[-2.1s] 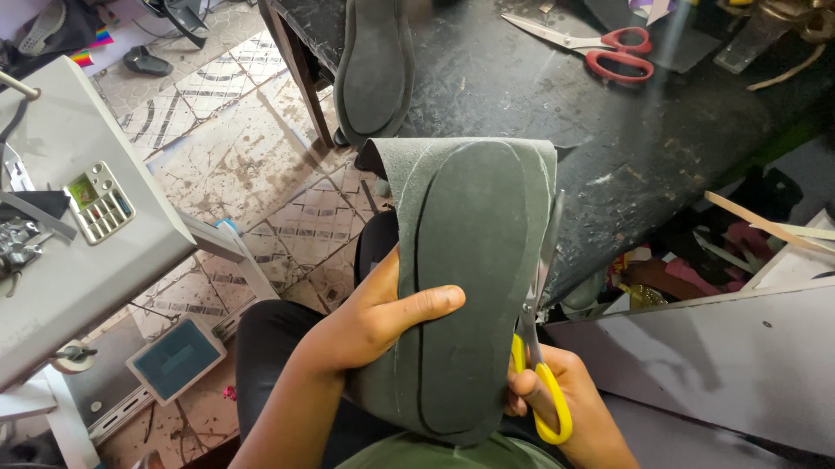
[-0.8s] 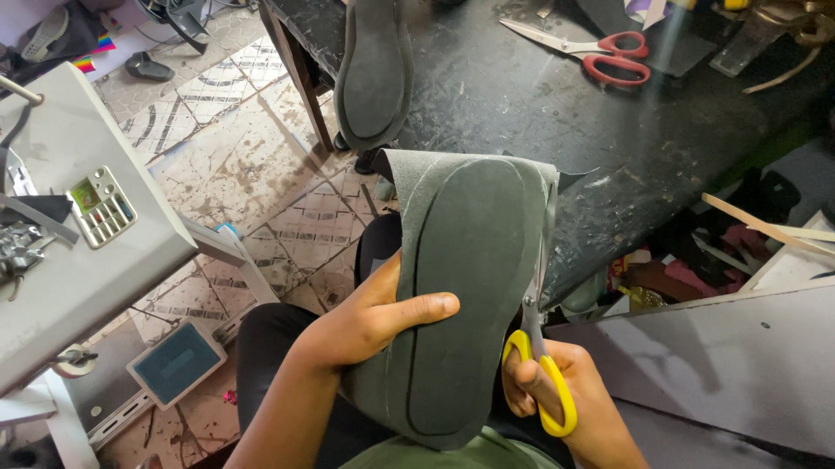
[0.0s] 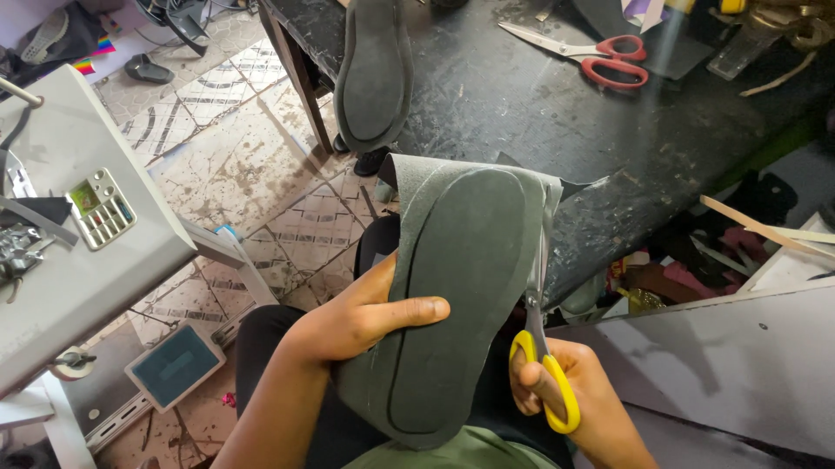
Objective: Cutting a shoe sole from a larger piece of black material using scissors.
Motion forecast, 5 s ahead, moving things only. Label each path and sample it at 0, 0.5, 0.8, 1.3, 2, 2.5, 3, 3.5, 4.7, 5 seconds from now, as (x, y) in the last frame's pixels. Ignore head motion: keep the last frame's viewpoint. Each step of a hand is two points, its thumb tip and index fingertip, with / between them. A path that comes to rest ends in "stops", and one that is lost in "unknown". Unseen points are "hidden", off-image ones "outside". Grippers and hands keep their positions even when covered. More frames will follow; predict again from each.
black shoe sole on dark grey sheet material: (461, 302) (459, 305) (452, 306) (445, 310) (443, 313) (436, 320) (431, 319) (423, 320) (483, 191) (517, 216)
yellow-handled scissors: (534, 307) (537, 304) (537, 303) (539, 302) (543, 307) (543, 304) (543, 303) (543, 308) (572, 289) (583, 285)
left hand: (438, 310)/(454, 248) (437, 309)/(454, 253) (429, 309)/(446, 252) (421, 314)/(443, 259) (419, 320)/(447, 261) (414, 330)/(444, 273) (407, 327)/(438, 272) (401, 323)/(431, 270) (449, 193)/(468, 110) (525, 230)/(514, 206)
right hand: (518, 363)/(527, 387) (522, 355)/(524, 379) (526, 367)/(527, 379) (542, 377)/(528, 377) (575, 375)/(534, 393) (567, 364)/(531, 386) (561, 358)/(537, 385) (545, 357)/(545, 386) (560, 330)/(543, 365) (592, 309)/(547, 341)

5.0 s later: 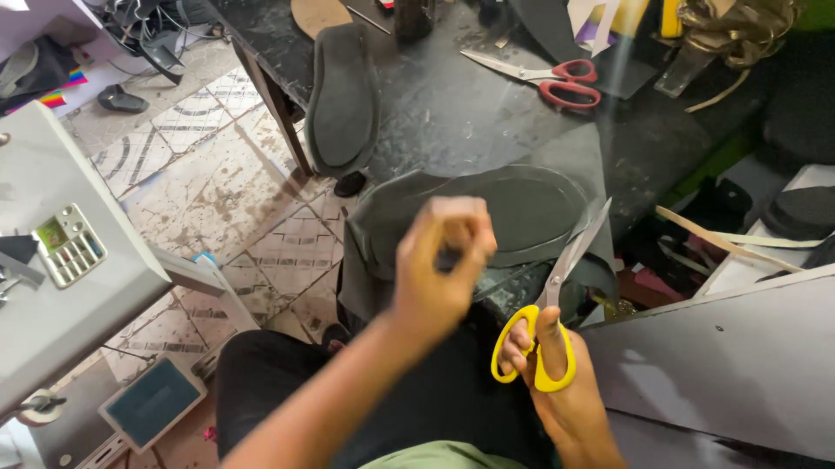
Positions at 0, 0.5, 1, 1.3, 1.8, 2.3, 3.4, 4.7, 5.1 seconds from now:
black shoe sole on dark grey sheet material: (485, 221) (485, 221) (432, 255) (386, 266) (360, 265) (357, 263) (341, 252) (318, 241) (330, 236)
yellow-handled scissors: (552, 289) (548, 293) (512, 316) (501, 315) (499, 311) (498, 307) (504, 315) (496, 319) (506, 319)
left hand: (490, 238)/(478, 216) (457, 264)/(491, 274) (433, 255)/(433, 262) (411, 271)/(417, 239) (399, 286)/(400, 254) (394, 287)/(400, 257) (386, 285)/(394, 255) (367, 276)/(372, 255) (398, 285)/(410, 267)
right hand: (560, 312)/(522, 346) (552, 321)/(525, 359) (504, 360)/(496, 391) (502, 383)/(486, 392) (511, 397)/(472, 385) (514, 390)/(467, 377) (497, 377)/(494, 389) (491, 396)/(501, 396) (522, 390)/(477, 388)

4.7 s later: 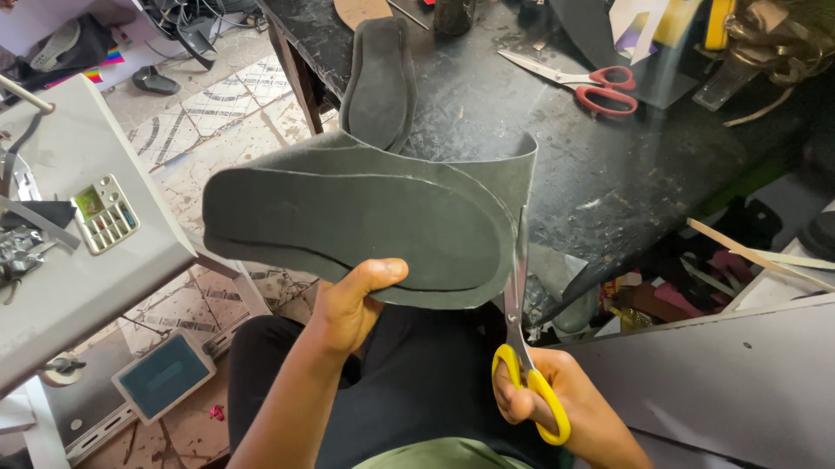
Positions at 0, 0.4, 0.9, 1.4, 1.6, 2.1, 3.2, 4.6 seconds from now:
black shoe sole on dark grey sheet material: (363, 228) (379, 222) (380, 215) (378, 217) (379, 217) (374, 218) (375, 208) (411, 192)
left hand: (389, 270)/(394, 249) (420, 280)/(432, 264) (405, 266)/(417, 242) (403, 269)/(413, 243) (403, 271)/(415, 245) (398, 270)/(410, 245) (390, 260)/(404, 246) (413, 225)/(393, 166)
right hand: (507, 397)/(514, 399) (543, 392)/(492, 388) (537, 393)/(495, 384) (545, 407)/(486, 391) (501, 385)/(488, 391) (542, 403)/(499, 397) (512, 391)/(511, 398) (499, 391)/(484, 394)

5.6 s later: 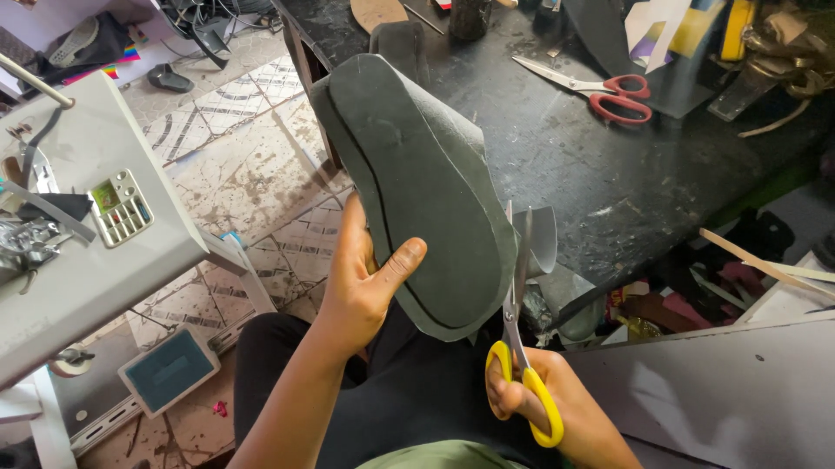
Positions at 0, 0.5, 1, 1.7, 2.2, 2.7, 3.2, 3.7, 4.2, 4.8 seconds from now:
black shoe sole on dark grey sheet material: (416, 195) (417, 195) (403, 197) (382, 206) (377, 211) (382, 246) (357, 249) (373, 265) (366, 260) (366, 261)
yellow-handled scissors: (511, 323) (507, 325) (497, 326) (475, 327) (469, 328) (505, 263) (456, 323) (455, 331) stops
left hand: (423, 244)/(399, 170) (418, 247)/(400, 176) (402, 250)/(379, 173) (382, 259)/(364, 185) (373, 264)/(359, 195) (361, 307)/(362, 225) (339, 275)/(328, 200) (359, 273)/(364, 229) (351, 258)/(356, 221) (351, 259)/(351, 213)
right hand: (498, 395)/(501, 396) (498, 396)/(503, 400) (485, 387)/(500, 402) (469, 387)/(483, 403) (461, 390)/(480, 406) (486, 310)/(465, 314) (466, 397)/(443, 371) (469, 403)/(458, 406) stops

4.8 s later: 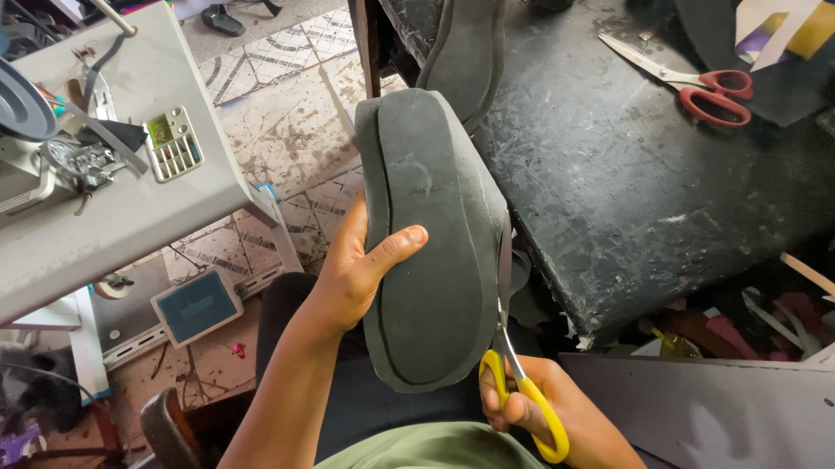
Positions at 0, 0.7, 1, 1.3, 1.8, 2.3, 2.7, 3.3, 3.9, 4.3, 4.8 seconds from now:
black shoe sole on dark grey sheet material: (427, 238) (425, 238) (425, 236) (425, 237) (431, 243) (439, 250) (445, 255) (445, 254) (445, 252) stops
left hand: (414, 234)/(416, 184) (413, 235)/(418, 186) (413, 235)/(418, 183) (413, 236)/(418, 181) (420, 249)/(424, 188) (428, 255)/(434, 195) (435, 259)/(442, 206) (435, 260)/(445, 206) (436, 259)/(441, 199) (434, 255)/(438, 197) (430, 253)/(435, 193)
right hand: (514, 406)/(493, 405) (502, 398)/(496, 411) (507, 399)/(494, 411) (502, 397)/(491, 409) (500, 417)/(500, 413) (509, 420)/(497, 405) (521, 401)/(493, 393) (511, 395)/(507, 398) (519, 413)/(498, 402) (512, 414)/(499, 409) (504, 404)/(504, 408)

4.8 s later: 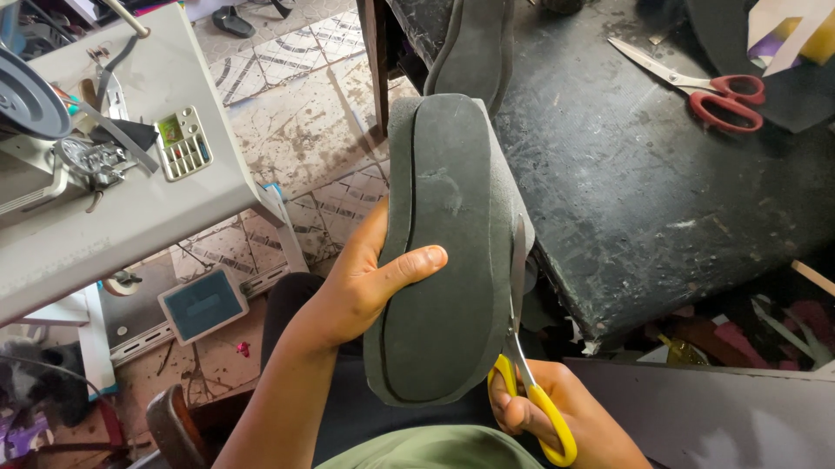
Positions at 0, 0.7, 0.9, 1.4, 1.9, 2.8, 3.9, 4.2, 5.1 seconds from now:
black shoe sole on dark grey sheet material: (446, 250) (450, 254) (450, 257) (457, 268) (461, 274) (465, 285) (446, 308) stops
yellow-handled scissors: (513, 337) (514, 335) (516, 331) (520, 325) (525, 327) (525, 325) (510, 336) (509, 334) (511, 324)
left hand: (436, 255)/(441, 195) (439, 262)/(446, 202) (438, 264)/(446, 202) (446, 277)/(452, 212) (448, 284)/(456, 217) (454, 299)/(461, 235) (452, 268)/(461, 243) (450, 270)/(460, 244) (463, 282)/(469, 249)
right hand: (509, 407)/(508, 411) (505, 413)/(507, 415) (511, 421)/(507, 413) (528, 400)/(510, 404) (522, 405)/(495, 406) (524, 388)/(490, 393) (515, 402)/(451, 370) (509, 399)/(456, 376) (516, 394)/(487, 389)

